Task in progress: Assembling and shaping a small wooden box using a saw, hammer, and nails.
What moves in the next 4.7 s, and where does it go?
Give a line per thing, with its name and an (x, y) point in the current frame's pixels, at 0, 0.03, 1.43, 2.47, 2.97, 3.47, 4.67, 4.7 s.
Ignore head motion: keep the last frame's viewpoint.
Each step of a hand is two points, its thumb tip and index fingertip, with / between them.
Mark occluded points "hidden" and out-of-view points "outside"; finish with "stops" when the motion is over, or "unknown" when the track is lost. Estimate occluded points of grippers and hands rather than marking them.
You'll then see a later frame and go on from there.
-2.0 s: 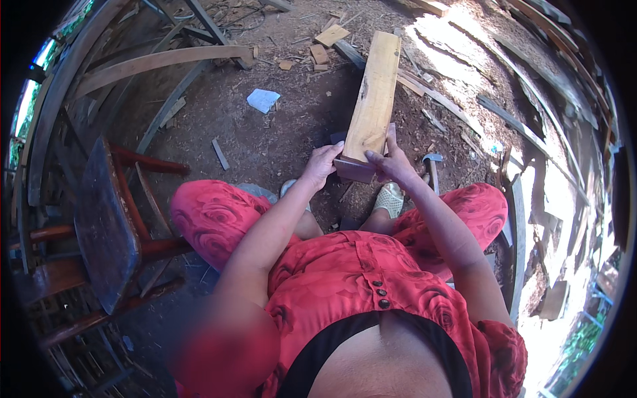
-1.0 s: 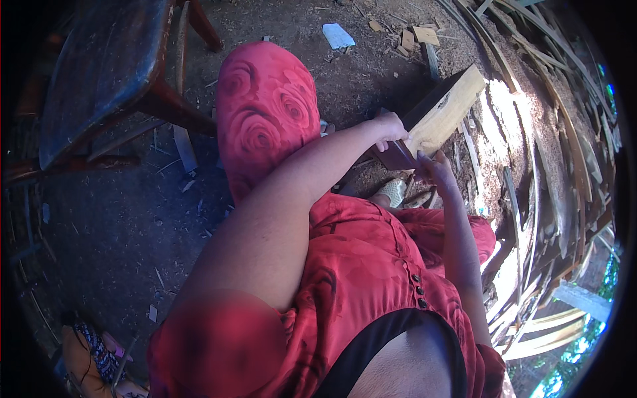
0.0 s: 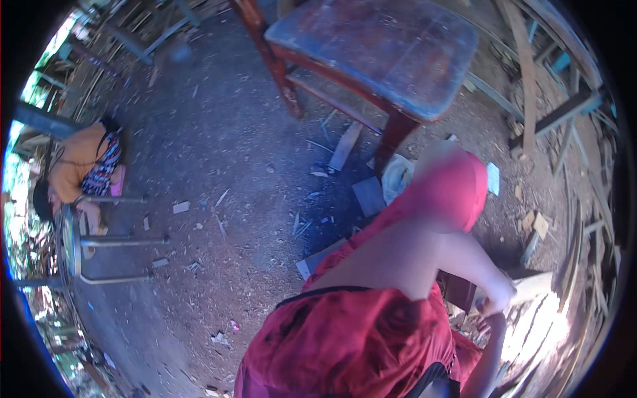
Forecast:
small wooden box: (503, 290) (508, 290) (497, 270) (495, 278) stops
left hand: (481, 311)/(490, 301) (483, 311)/(490, 300) (464, 195)/(466, 160) (481, 204)/(486, 186) (481, 208)/(486, 194) (475, 219)/(484, 206) (492, 211)/(507, 204) (491, 211)/(506, 204)
right hand: (482, 294)/(482, 298) (483, 292)/(483, 296) (509, 273)/(510, 279) (498, 298)/(498, 299) (498, 299)/(500, 300) (496, 303)/(498, 304) (494, 314)/(496, 313) (495, 314)/(497, 312)

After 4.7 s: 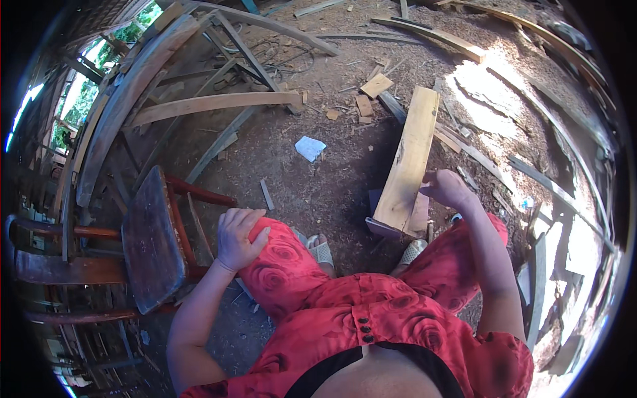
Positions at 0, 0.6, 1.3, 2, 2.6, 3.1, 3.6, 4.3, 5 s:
hand saw with wrapped handle: (118, 73) (118, 73) (118, 73) (118, 73) (118, 73) (118, 73) (118, 73) (125, 74) (132, 27)
left hand: (265, 230)/(261, 213) (264, 233)/(263, 218) (263, 245)/(264, 223) (256, 245)/(266, 234) (303, 287)/(302, 280) (136, 99)/(112, 97) unknown
right hand: (425, 188)/(427, 182) (422, 190)/(426, 187) (416, 179)/(415, 170) (382, 194)/(388, 189) (386, 286)/(397, 275) (412, 228)/(420, 217) (152, 59)/(158, 56) (129, 84)/(132, 76) (135, 36)/(146, 31)

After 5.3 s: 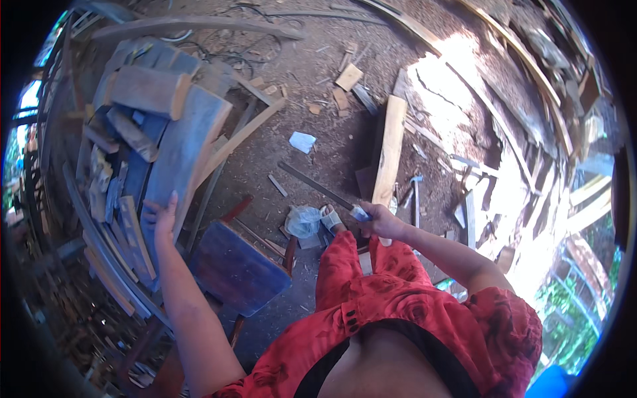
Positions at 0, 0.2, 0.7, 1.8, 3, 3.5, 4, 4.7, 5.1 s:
hand saw with wrapped handle: (328, 194) (388, 247) (408, 262) (423, 165) (439, 154) (413, 205) (394, 211) (394, 208) (392, 218)
left hand: (176, 194)/(144, 203) (170, 196)/(139, 206) (330, 301)/(331, 295) (379, 153)/(371, 148) (384, 138)/(367, 124) (390, 177)/(383, 163) (389, 184)/(382, 172) stops
right hand: (360, 227)/(358, 221) (409, 270)/(408, 263) (417, 292)/(417, 287) (415, 180)/(414, 178) (434, 164)/(434, 161) (407, 217)/(412, 211) (390, 228)/(393, 224) (386, 224)/(389, 223) (387, 233)/(389, 230)

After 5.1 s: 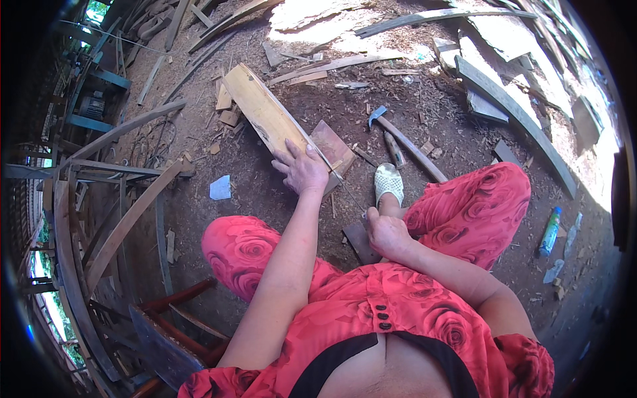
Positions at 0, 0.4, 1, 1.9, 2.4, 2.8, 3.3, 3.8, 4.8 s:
hand saw with wrapped handle: (348, 191) (350, 192) (334, 167) (342, 171) (350, 186) (345, 184) (341, 183) (351, 195) (329, 156)
right hand: (371, 223)/(373, 216) (372, 225)/(374, 218) (358, 200)/(360, 194) (365, 204)/(367, 195) (374, 224)/(378, 219) (368, 220)/(372, 218) (366, 217)/(368, 213) (370, 227)/(371, 222) (350, 195)/(358, 197)

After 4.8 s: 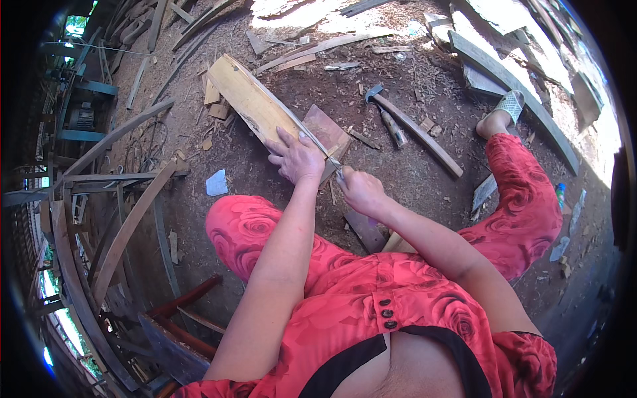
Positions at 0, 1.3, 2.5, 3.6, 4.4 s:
right hand: (343, 183)/(351, 184) (342, 188)/(348, 189) (337, 199)/(339, 197) (343, 182)/(348, 182) (338, 181)/(343, 181)

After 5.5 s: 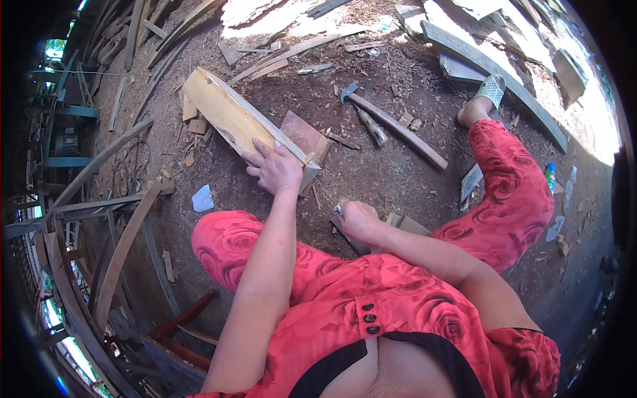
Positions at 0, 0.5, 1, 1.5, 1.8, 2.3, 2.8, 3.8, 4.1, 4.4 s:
hand saw with wrapped handle: (318, 186) (310, 167) (317, 180) (300, 153) (320, 178) (315, 183) (298, 156) (296, 154) (315, 184) (320, 174)
right hand: (339, 213)/(344, 212) (338, 199)/(339, 194) (339, 208)/(342, 203) (333, 193)/(334, 186) (350, 206)/(349, 200) (347, 213)/(348, 207) (335, 192)/(337, 187) (335, 192)/(336, 186) (344, 215)/(343, 207) (347, 201)/(349, 198)

